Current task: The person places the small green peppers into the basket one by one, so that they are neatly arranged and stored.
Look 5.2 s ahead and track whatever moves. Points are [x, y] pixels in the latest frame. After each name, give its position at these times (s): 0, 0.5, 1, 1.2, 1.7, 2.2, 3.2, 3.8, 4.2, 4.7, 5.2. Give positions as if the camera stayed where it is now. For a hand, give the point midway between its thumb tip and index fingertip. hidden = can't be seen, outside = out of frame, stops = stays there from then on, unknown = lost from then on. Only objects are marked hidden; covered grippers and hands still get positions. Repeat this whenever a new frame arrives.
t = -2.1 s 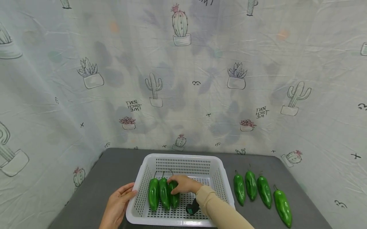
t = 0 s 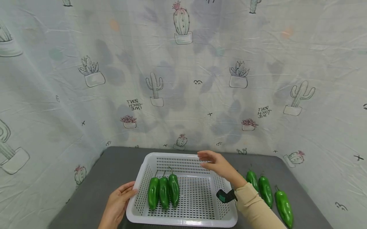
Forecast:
light green pepper: [284, 208] [284, 208] [284, 208] [284, 208] [284, 208] [284, 209] [284, 208] [281, 203] [277, 197] [266, 189] [255, 182]
right hand: [197, 159] [233, 155] [262, 170] [270, 175] [279, 187] [277, 197] [277, 198] [276, 193] [273, 186] [263, 179] [251, 172]

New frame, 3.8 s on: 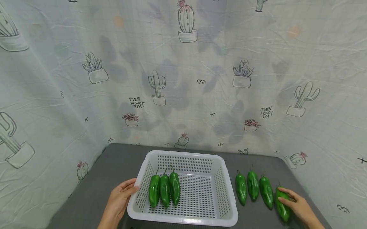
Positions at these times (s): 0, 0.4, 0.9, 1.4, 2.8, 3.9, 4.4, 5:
light green pepper: [283, 204] [279, 198] [268, 190] [256, 182] [215, 167] [188, 181] [187, 187] [185, 192]
right hand: [277, 193] [274, 187] [264, 179] [253, 172] [210, 160] [181, 176] [180, 182] [177, 189]

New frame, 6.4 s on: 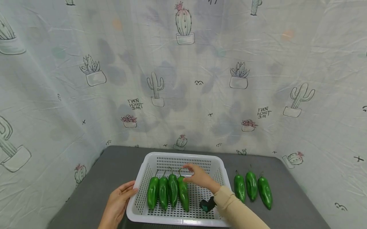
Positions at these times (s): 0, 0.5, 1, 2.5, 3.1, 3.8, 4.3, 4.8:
right hand: [181, 174] [203, 159] [234, 158] [264, 184] [261, 185] [259, 186] [260, 186] [263, 187]

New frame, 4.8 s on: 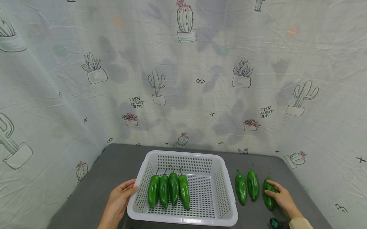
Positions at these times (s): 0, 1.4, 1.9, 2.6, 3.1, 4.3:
green pepper: [269, 194] [261, 180] [249, 175] [229, 169] [212, 170] [192, 182]
right hand: [265, 187] [257, 174] [245, 168] [224, 164] [207, 165] [184, 179]

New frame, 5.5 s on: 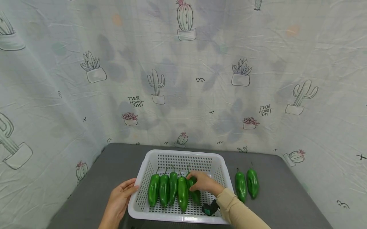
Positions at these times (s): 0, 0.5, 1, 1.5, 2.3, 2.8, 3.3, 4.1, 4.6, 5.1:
right hand: [186, 187] [186, 190] [186, 186] [193, 174] [228, 159] [250, 169] [257, 178] [248, 178] [248, 178] [249, 173]

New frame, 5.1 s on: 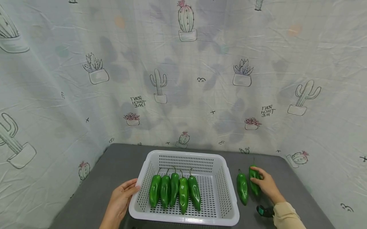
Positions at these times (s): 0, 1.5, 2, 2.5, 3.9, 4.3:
green pepper: [255, 181] [229, 166] [215, 169] [207, 177] [204, 191] [203, 194]
right hand: [251, 174] [225, 159] [210, 163] [201, 171] [198, 188] [198, 190]

